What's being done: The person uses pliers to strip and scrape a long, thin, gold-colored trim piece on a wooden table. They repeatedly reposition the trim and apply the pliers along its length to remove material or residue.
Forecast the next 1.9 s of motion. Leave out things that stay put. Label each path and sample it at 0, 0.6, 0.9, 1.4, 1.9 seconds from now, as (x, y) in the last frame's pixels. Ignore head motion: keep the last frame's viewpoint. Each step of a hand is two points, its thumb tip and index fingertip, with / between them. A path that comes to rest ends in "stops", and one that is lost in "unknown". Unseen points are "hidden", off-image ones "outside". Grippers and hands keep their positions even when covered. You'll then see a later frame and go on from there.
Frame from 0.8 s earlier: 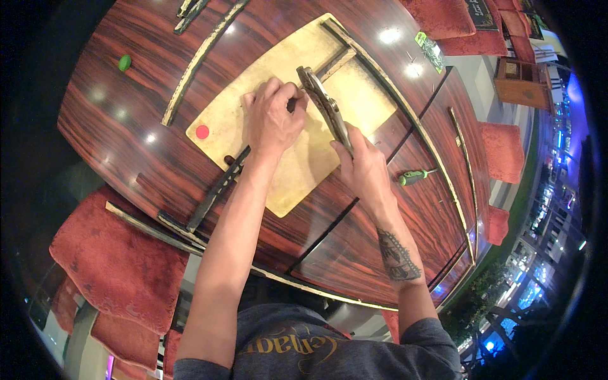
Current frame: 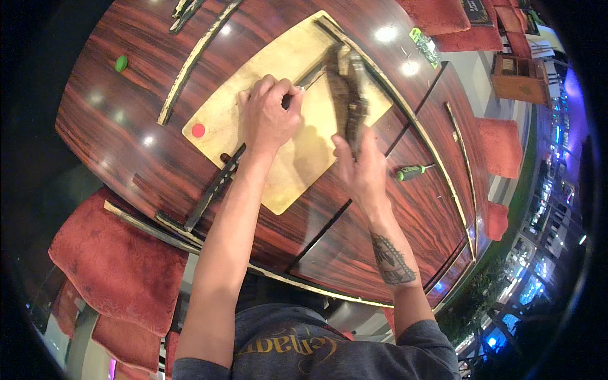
metal locking pliers: (350, 98) (376, 114) (340, 103) (359, 89) (360, 78)
left hand: (300, 92)/(293, 95) (298, 99)/(289, 88) (299, 99)/(288, 91) (299, 100)/(286, 91) (293, 83)/(283, 74)
right hand: (334, 143)/(346, 123) (346, 145)/(352, 139) (340, 140)/(351, 121) (352, 129)/(365, 108) (335, 102)/(353, 90)

